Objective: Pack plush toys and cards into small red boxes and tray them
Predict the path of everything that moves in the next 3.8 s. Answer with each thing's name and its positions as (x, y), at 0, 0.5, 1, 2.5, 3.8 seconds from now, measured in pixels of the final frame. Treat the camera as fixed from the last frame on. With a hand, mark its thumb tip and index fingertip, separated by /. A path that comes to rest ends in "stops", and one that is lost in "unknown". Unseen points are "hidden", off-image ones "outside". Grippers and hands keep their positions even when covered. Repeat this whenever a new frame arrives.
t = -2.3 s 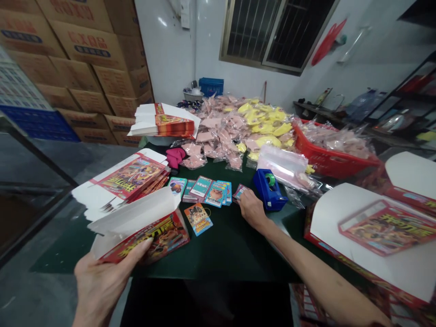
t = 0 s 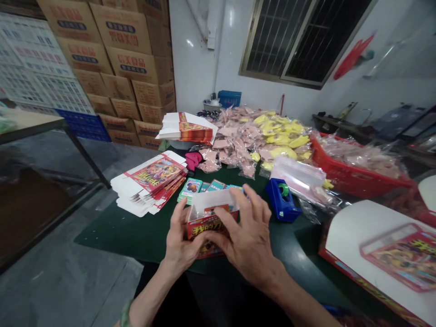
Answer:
small red printed box: (210, 221) (212, 218) (216, 226) (218, 224) (220, 230)
left hand: (210, 230)/(185, 200) (195, 209)/(198, 203) (196, 215)/(205, 211) (215, 226)/(206, 211) (217, 233)/(215, 218)
right hand: (214, 232)/(219, 213) (234, 210)/(225, 207) (238, 226)/(234, 212) (298, 191)/(298, 192) (229, 229)/(252, 205)

